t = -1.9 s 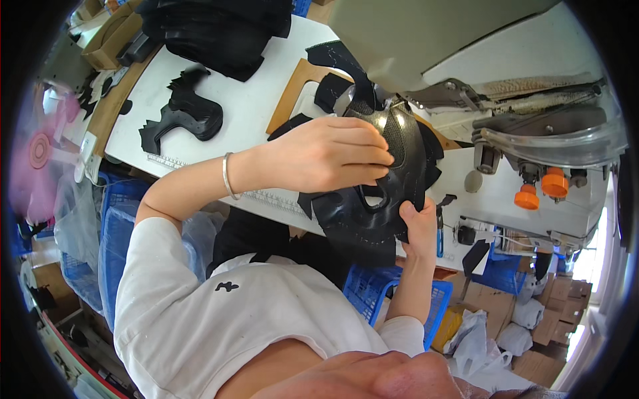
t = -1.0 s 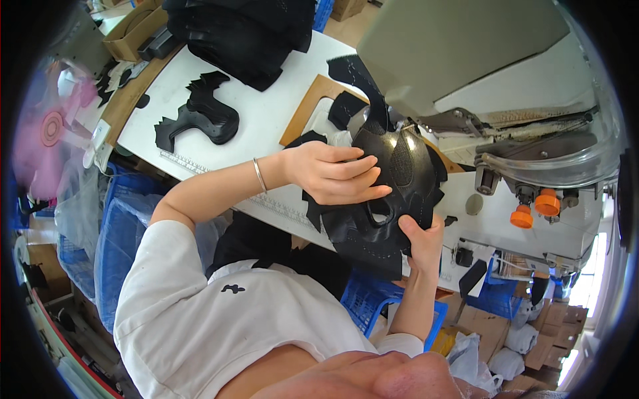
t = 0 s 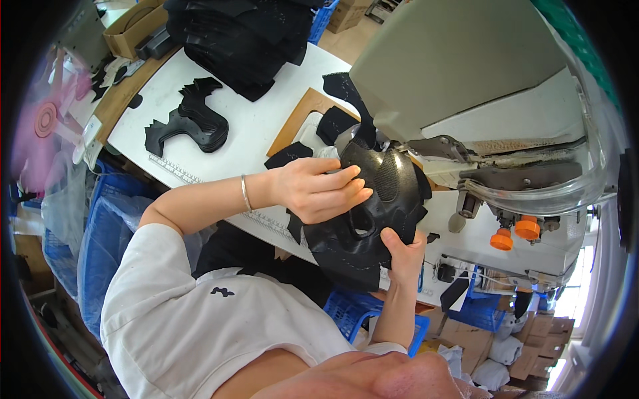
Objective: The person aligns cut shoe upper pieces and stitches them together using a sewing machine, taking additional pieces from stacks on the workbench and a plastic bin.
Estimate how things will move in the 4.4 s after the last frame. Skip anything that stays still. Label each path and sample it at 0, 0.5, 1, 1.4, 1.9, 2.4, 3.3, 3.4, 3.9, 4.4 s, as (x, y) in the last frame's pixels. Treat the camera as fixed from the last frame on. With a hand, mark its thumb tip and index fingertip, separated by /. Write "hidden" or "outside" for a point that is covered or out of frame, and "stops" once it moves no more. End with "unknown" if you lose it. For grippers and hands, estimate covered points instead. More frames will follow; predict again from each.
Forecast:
black stitched shoe upper: (371, 198) (371, 195) (381, 189) (379, 184) (375, 175) (372, 172) (371, 169) (370, 168) (371, 170) (377, 173)
left hand: (352, 189)/(366, 190) (359, 175)/(374, 175) (370, 214)/(375, 171) (344, 205)/(374, 168) (326, 185)/(343, 170) (332, 166)/(349, 155) (354, 158)/(364, 147) (354, 159)/(364, 147) (356, 169)/(367, 156) (348, 173)/(362, 158)
right hand: (382, 228)/(383, 225) (388, 217)/(388, 213) (386, 206)/(386, 204) (365, 202)/(368, 195) (360, 182)/(359, 175) (369, 167)/(363, 164) (381, 170)/(377, 168) (384, 169)/(379, 170) (401, 163)/(399, 160) (348, 183)/(345, 171)

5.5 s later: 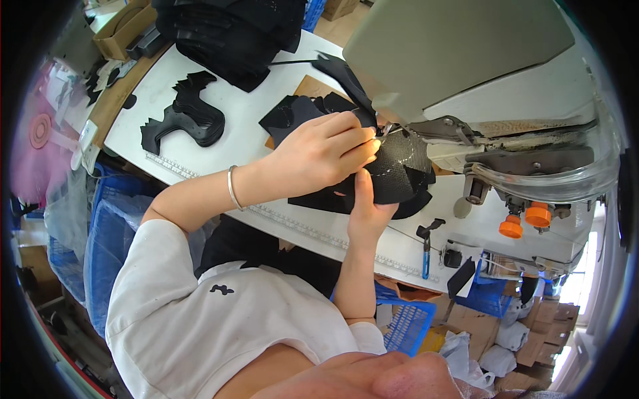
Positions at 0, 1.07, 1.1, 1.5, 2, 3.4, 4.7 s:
black stitched shoe upper: (379, 158) (364, 157) (363, 156) (366, 152) (362, 153) (371, 163) (375, 165)
left hand: (355, 167)/(370, 149) (330, 157)/(351, 146) (329, 157)/(351, 146) (332, 157)/(352, 146) (345, 150)/(362, 140) (332, 144)/(363, 142) (337, 182)/(351, 184)
right hand: (358, 172)/(362, 161) (338, 163)/(336, 153) (338, 163)/(336, 153) (338, 162)/(332, 156) (351, 156)/(343, 156) (395, 157)/(386, 164) (389, 199)/(396, 204)

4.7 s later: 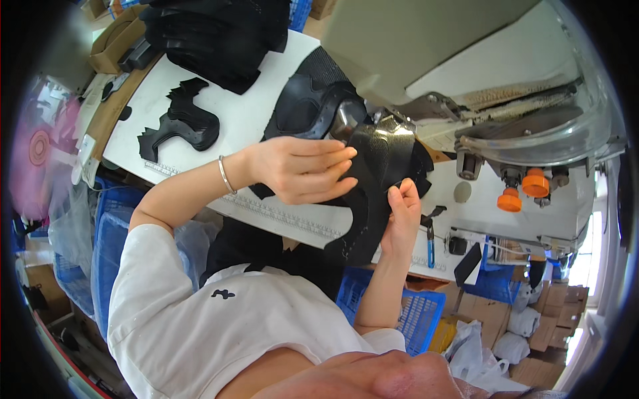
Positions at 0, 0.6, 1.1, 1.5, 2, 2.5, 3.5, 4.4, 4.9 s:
black stitched shoe upper: (369, 155) (370, 151) (374, 158) (375, 159) (372, 157) (367, 152) (360, 135) (340, 121) (351, 108)
left hand: (332, 174)/(347, 174) (345, 177)/(355, 178) (354, 163)/(359, 162) (355, 152)/(362, 150) (341, 136)/(353, 131) (331, 142)/(349, 121) (357, 170)/(363, 161) (366, 165)/(369, 148) (359, 160)/(362, 144)
right hand: (387, 188)/(395, 192) (398, 180)/(398, 195) (407, 173)/(408, 191) (410, 167)/(414, 180) (399, 164)/(404, 186) (378, 166)/(382, 189) (388, 140)/(384, 166) (408, 152)/(404, 135) (404, 164)/(396, 141)

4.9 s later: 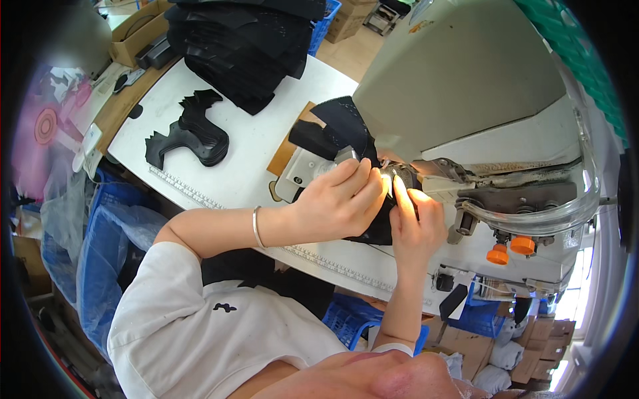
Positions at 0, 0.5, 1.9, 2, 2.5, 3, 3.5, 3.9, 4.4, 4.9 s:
black stitched shoe upper: (359, 145) (376, 165) (276, 156) (273, 159) (252, 35) (240, 38) stops
curved black overlay piece: (200, 132) (200, 132) (200, 132) (200, 132) (200, 132) (200, 132) (203, 123) (184, 148) (353, 232) (316, 253)
black mesh shoe upper panel: hidden hidden hidden hidden hidden hidden (434, 188) (386, 292) (371, 187) (365, 196)
left hand: (363, 200)/(368, 185) (357, 172)/(368, 166) (217, 145)/(218, 114) (230, 149)/(241, 136) outside/(207, 5) (199, 95)/(210, 90) (199, 95)/(214, 85) (185, 127)/(194, 102) (339, 211)/(362, 206) (316, 236)/(329, 231)
right hand: (404, 206)/(399, 184) (393, 201)/(395, 190) (314, 183)/(312, 158) (314, 181)/(314, 159) (323, 200)/(326, 182) (403, 188)/(413, 169) (415, 187)/(426, 169) (424, 299)/(424, 280) (403, 193)/(412, 186) (409, 199)/(415, 197)

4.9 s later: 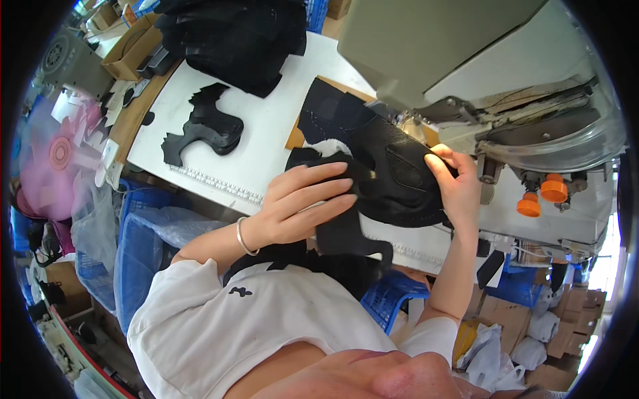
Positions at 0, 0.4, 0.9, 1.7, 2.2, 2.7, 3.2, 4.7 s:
curved black overlay piece: (337, 221) (235, 252) (99, 245) (143, 23) (58, 204) (262, 230) (249, 241) (362, 206)
black mesh shoe upper panel: (384, 160) (331, 232) (269, 158) outside outside stops
black mesh shoe upper panel: hidden hidden hidden hidden hidden (421, 168) (433, 180) (396, 162)
left hand: (335, 204)/(346, 195) (270, 216)/(253, 204) (181, 166)/(179, 149) outside/(208, 5) (148, 83)/(139, 62) (302, 193)/(309, 183) (300, 191)/(309, 178) (363, 157)/(384, 146)
right hand: (429, 156)/(435, 155) (380, 238)/(388, 230) (298, 253)/(296, 239) outside outside/(366, 383) (424, 163)/(433, 138) (468, 165)/(478, 149) (429, 151)/(441, 137)

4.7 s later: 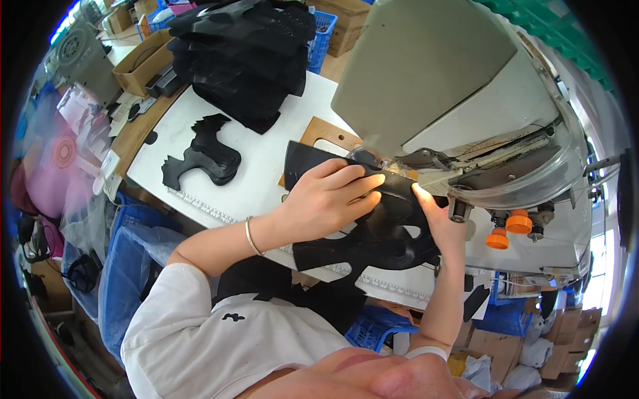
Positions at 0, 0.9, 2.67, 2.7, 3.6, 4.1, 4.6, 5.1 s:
curved black overlay piece: (349, 244) (385, 226) (387, 199) (386, 199) (391, 209) (388, 206) (396, 208) (405, 199)
black mesh shoe upper panel: (384, 204) (398, 195) (394, 180) (394, 180) (392, 188) (394, 187) (390, 184) (372, 187)
left hand: (354, 199)/(374, 190) (381, 205)/(382, 186) (370, 186)/(363, 162) (369, 185)/(361, 161) (362, 179)/(361, 169) (363, 181)/(362, 170) (373, 227)/(392, 206) (387, 221)/(394, 199)
right hand: (417, 194)/(429, 181) (426, 174)/(427, 162) (401, 215)/(422, 207) (400, 215)/(422, 207) (392, 224)/(409, 225) (398, 221)/(407, 213) (407, 215)/(414, 203) (411, 215)/(413, 205)

